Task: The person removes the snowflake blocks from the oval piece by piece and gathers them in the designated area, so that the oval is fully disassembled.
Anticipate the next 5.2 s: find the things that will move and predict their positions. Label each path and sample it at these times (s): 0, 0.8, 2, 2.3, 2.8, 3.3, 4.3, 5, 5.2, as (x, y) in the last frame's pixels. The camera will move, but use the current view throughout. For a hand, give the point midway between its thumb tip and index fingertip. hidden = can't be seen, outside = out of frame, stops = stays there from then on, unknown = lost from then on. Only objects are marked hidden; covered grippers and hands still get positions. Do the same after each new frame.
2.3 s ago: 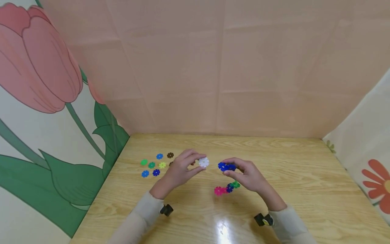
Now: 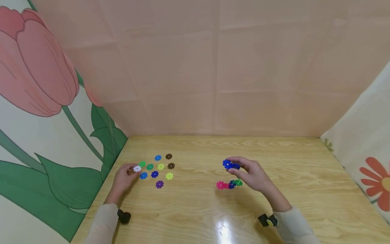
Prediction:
blue snowflake block: (227, 164) (226, 164) (223, 166) (220, 167) (216, 168) stops
blue snowflake block: (235, 166) (234, 166) (231, 167) (228, 167) (225, 167) stops
left hand: (145, 169) (143, 172) (177, 157) (190, 160) (208, 164) (220, 168) (225, 169) stops
right hand: (236, 166) (236, 166) (233, 166) (232, 168) (229, 170) (228, 170) stops

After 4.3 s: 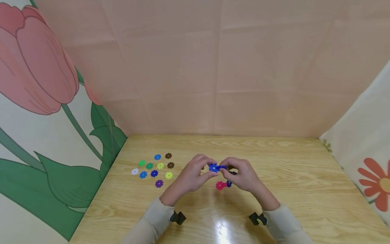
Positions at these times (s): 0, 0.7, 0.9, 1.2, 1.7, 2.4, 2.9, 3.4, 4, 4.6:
blue snowflake block: (214, 167) (213, 166) (213, 166) (213, 165) (213, 165) (210, 165) (203, 165) (186, 167) (164, 172) (148, 177)
blue snowflake block: (223, 167) (222, 165) (222, 165) (222, 165) (222, 165) (222, 164) (222, 162) (221, 161) (223, 158) (220, 158)
left hand: (224, 169) (224, 167) (224, 167) (224, 167) (224, 167) (221, 166) (213, 167) (196, 168) (173, 172) (158, 177)

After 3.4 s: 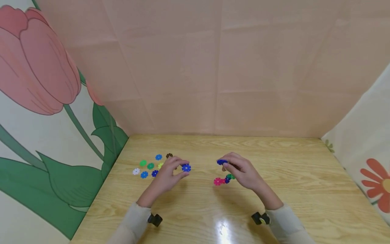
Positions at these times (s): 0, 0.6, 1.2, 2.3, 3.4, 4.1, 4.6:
blue snowflake block: (186, 167) (164, 172) (149, 177) (140, 182) stops
left hand: (197, 169) (174, 172) (159, 177) (148, 182) (154, 174) (196, 163) (212, 163)

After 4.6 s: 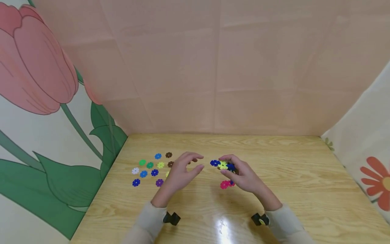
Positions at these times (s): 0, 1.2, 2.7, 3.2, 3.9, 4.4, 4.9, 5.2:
blue snowflake block: (215, 163) (213, 164) (212, 164) (211, 165) (205, 166) (189, 170) (169, 174) (160, 177)
left hand: (212, 162) (223, 166) (224, 165) (222, 164) (215, 167) (199, 171) (179, 174) (169, 177)

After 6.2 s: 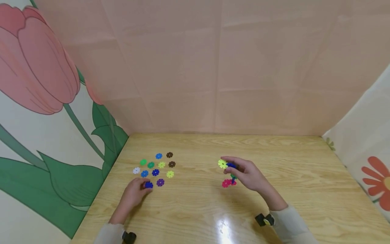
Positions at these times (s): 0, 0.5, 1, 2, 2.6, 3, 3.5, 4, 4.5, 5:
yellow-green snowflake block: (222, 164) (222, 163) (221, 164) (218, 167) (217, 169) (217, 168) (217, 169) (214, 166) (206, 168) (199, 169)
left hand: (158, 184) (157, 184) (167, 177) (217, 169) (228, 169) (228, 170) (228, 170) (225, 168) (217, 169) (209, 170)

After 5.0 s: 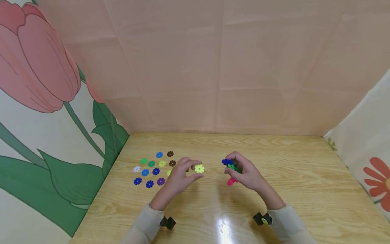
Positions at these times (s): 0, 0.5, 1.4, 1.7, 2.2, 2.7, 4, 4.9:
yellow-green snowflake block: (199, 169) (189, 171) (151, 176) (142, 176) (132, 179) (129, 181) stops
left hand: (210, 169) (199, 171) (161, 176) (151, 176) (140, 178) (137, 181) (164, 168) (210, 167)

